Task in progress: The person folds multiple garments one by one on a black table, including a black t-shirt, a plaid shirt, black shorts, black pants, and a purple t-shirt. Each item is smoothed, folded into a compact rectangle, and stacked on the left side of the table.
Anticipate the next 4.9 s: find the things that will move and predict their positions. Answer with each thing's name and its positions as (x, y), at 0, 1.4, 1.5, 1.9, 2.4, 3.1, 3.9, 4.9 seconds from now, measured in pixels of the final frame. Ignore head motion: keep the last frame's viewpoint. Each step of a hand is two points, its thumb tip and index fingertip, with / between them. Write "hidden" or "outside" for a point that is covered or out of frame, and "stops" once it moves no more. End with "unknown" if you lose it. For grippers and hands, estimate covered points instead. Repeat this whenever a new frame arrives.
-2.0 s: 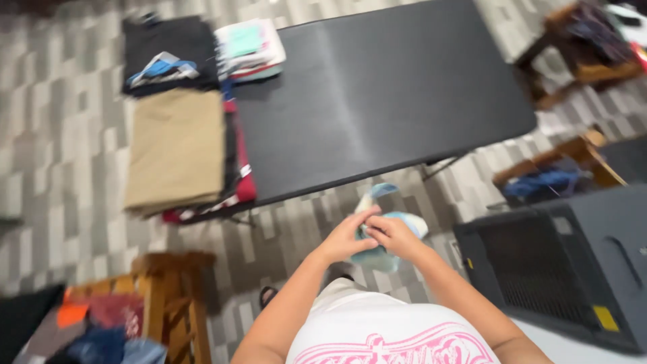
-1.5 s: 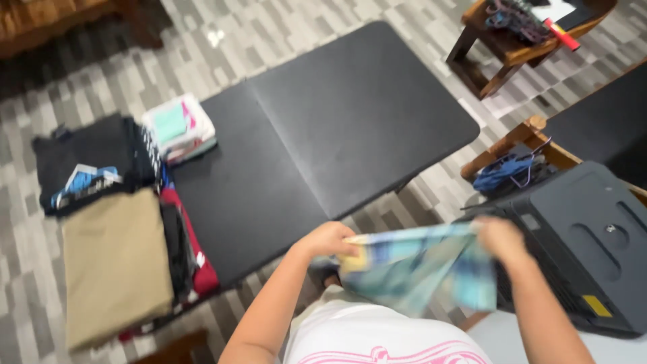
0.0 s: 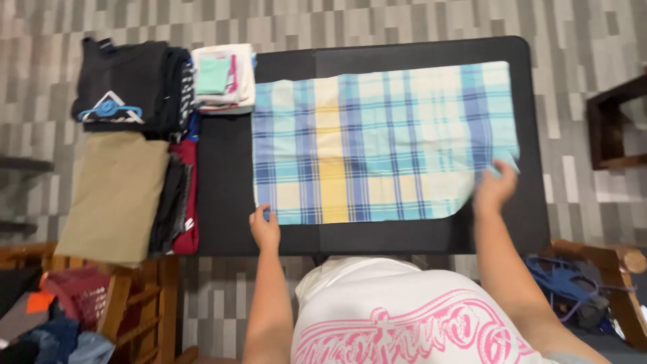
blue and yellow plaid cloth: (379, 145) (324, 160) (338, 178) (357, 122) (405, 128) (357, 145) (377, 153) (408, 171)
left hand: (272, 212)/(267, 206) (263, 195)/(271, 192) (257, 188)/(265, 185) (270, 40)/(270, 69) (318, 142)/(315, 137) (310, 211)/(300, 208) (321, 193)/(321, 188) (389, 167)/(388, 157)
right hand: (488, 169)/(495, 158) (425, 202)/(419, 198) (458, 206)/(453, 202) (523, 65)/(519, 67) (454, 208)/(455, 202) (448, 163)/(462, 159) (417, 206)/(424, 196) (435, 214)/(435, 198)

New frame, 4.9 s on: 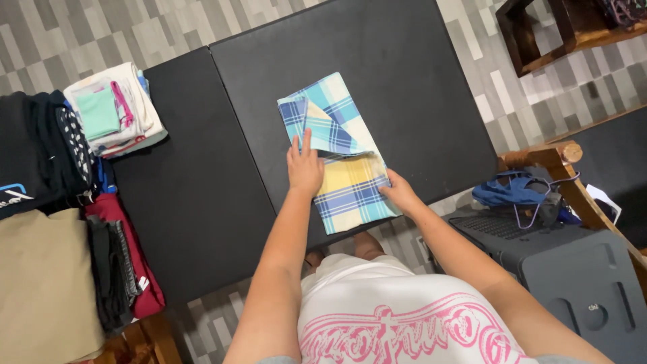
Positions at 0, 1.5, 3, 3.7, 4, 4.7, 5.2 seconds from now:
blue and yellow plaid cloth: (340, 157) (341, 149) (274, 169) (314, 150) (305, 152) (199, 191) (172, 210)
stack of folded white and mint cloths: (114, 109) (114, 109) (114, 109) (114, 109) (114, 109) (114, 109) (135, 116)
left hand: (320, 160)/(315, 151) (305, 117)/(302, 108) (250, 222)/(246, 199) (337, 187)/(324, 161) (317, 182)/(307, 163) (217, 203)/(197, 177) (177, 162)/(168, 165)
right hand: (380, 188)/(376, 173) (376, 159)/(375, 149) (302, 195)/(295, 168) (351, 153)/(349, 129) (346, 155)/(352, 134) (269, 171)/(264, 152) (179, 125)/(200, 104)

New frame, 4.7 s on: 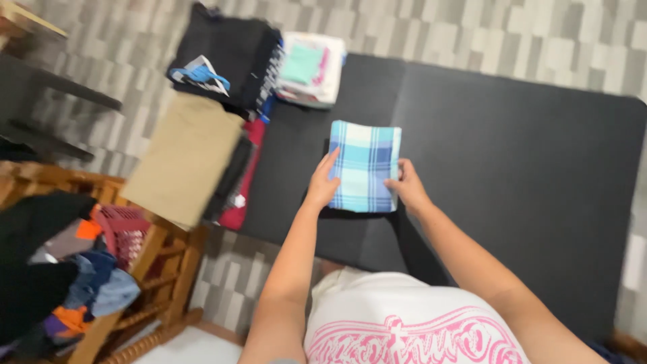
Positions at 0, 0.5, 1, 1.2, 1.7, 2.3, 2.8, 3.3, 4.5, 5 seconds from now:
blue and yellow plaid cloth: (364, 167) (335, 167) (335, 167) (335, 167) (315, 162) (320, 71) (334, 111) stops
stack of folded white and mint cloths: (309, 69) (337, 85) (343, 99) (341, 117) (350, 169) (354, 84) stops
black shorts: hidden hidden hidden hidden hidden hidden hidden (26, 285) (69, 209) (56, 225)
left hand: (335, 180)/(337, 151) (322, 129)/(308, 126) (305, 122)/(318, 125) (292, 137)/(310, 133) (334, 179)/(318, 172) (335, 93)/(318, 79) (339, 127)/(327, 107) (300, 229)/(292, 220) (201, 243)/(201, 237) (147, 243)/(156, 237)
right hand: (387, 183)/(392, 166) (347, 105)/(368, 98) (353, 103)/(366, 99) (360, 131)/(375, 109) (362, 182)/(379, 171) (364, 100)/(368, 88) (373, 138)/(376, 132) (324, 204)/(321, 205) (149, 182)/(153, 164) (157, 191)/(155, 186)

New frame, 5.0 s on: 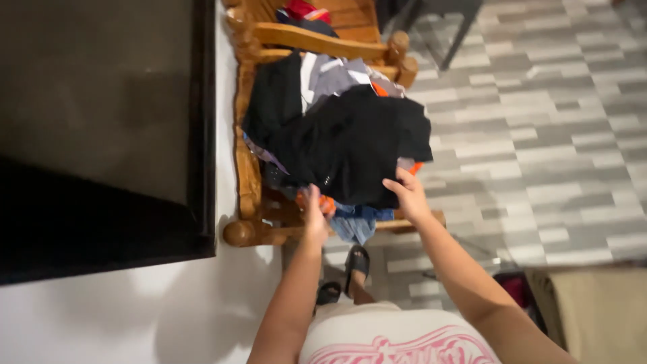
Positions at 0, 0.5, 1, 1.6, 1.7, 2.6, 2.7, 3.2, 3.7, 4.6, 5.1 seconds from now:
black shorts: (349, 150) (416, 299) outside outside hidden outside outside outside outside outside outside
left hand: (315, 188)/(316, 186) (373, 243)/(367, 230) outside outside outside outside outside outside outside outside outside
right hand: (385, 183)/(386, 176) (453, 295)/(451, 284) outside outside outside outside outside outside outside outside outside

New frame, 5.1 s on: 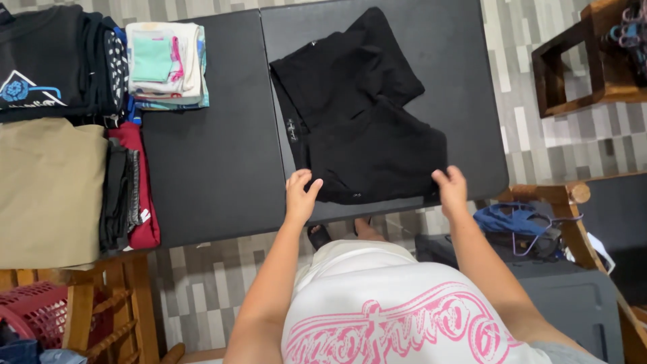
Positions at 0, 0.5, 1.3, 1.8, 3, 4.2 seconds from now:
black shorts: (359, 119) (366, 138) (355, 154) (361, 142) (352, 143) (330, 120)
left hand: (320, 183)/(312, 177) (316, 194)/(308, 190) (294, 141)/(277, 132) (296, 89)/(286, 80) (294, 112)/(267, 96) (296, 151)/(292, 136)
right hand: (432, 172)/(436, 170) (453, 165)/(453, 163) (416, 92)/(422, 84) (405, 36)/(405, 29) (376, 224)/(379, 227) (371, 126)/(366, 117)

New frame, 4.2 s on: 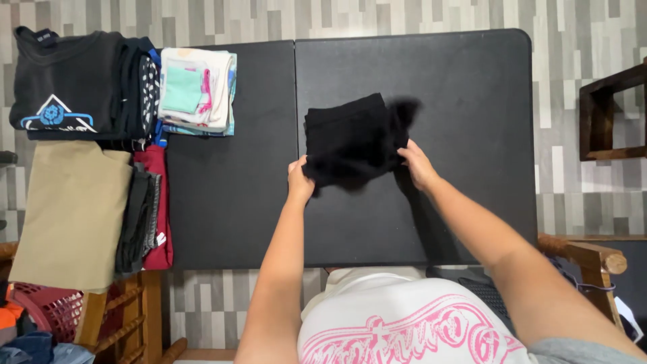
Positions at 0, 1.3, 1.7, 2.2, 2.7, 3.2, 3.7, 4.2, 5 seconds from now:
black shorts: (354, 142) (356, 147) (347, 154) (339, 154) (314, 142) (287, 195) (215, 211) (109, 173) (87, 151)
left hand: (315, 169)/(313, 153) (335, 175)/(327, 174) (337, 167)/(326, 140) (323, 191)/(332, 166) (303, 162)/(283, 153) (275, 214)/(267, 195) (206, 243)/(183, 206) (141, 187)/(121, 164) (65, 270)/(53, 259)
right hand: (396, 152)/(392, 142) (391, 164)/(397, 161) (359, 153)/(358, 124) (363, 145)/(373, 109) (334, 173)/(359, 170) (312, 216)/(335, 190) (260, 228)/(261, 195) (146, 187)/(159, 167) (124, 256)/(105, 250)

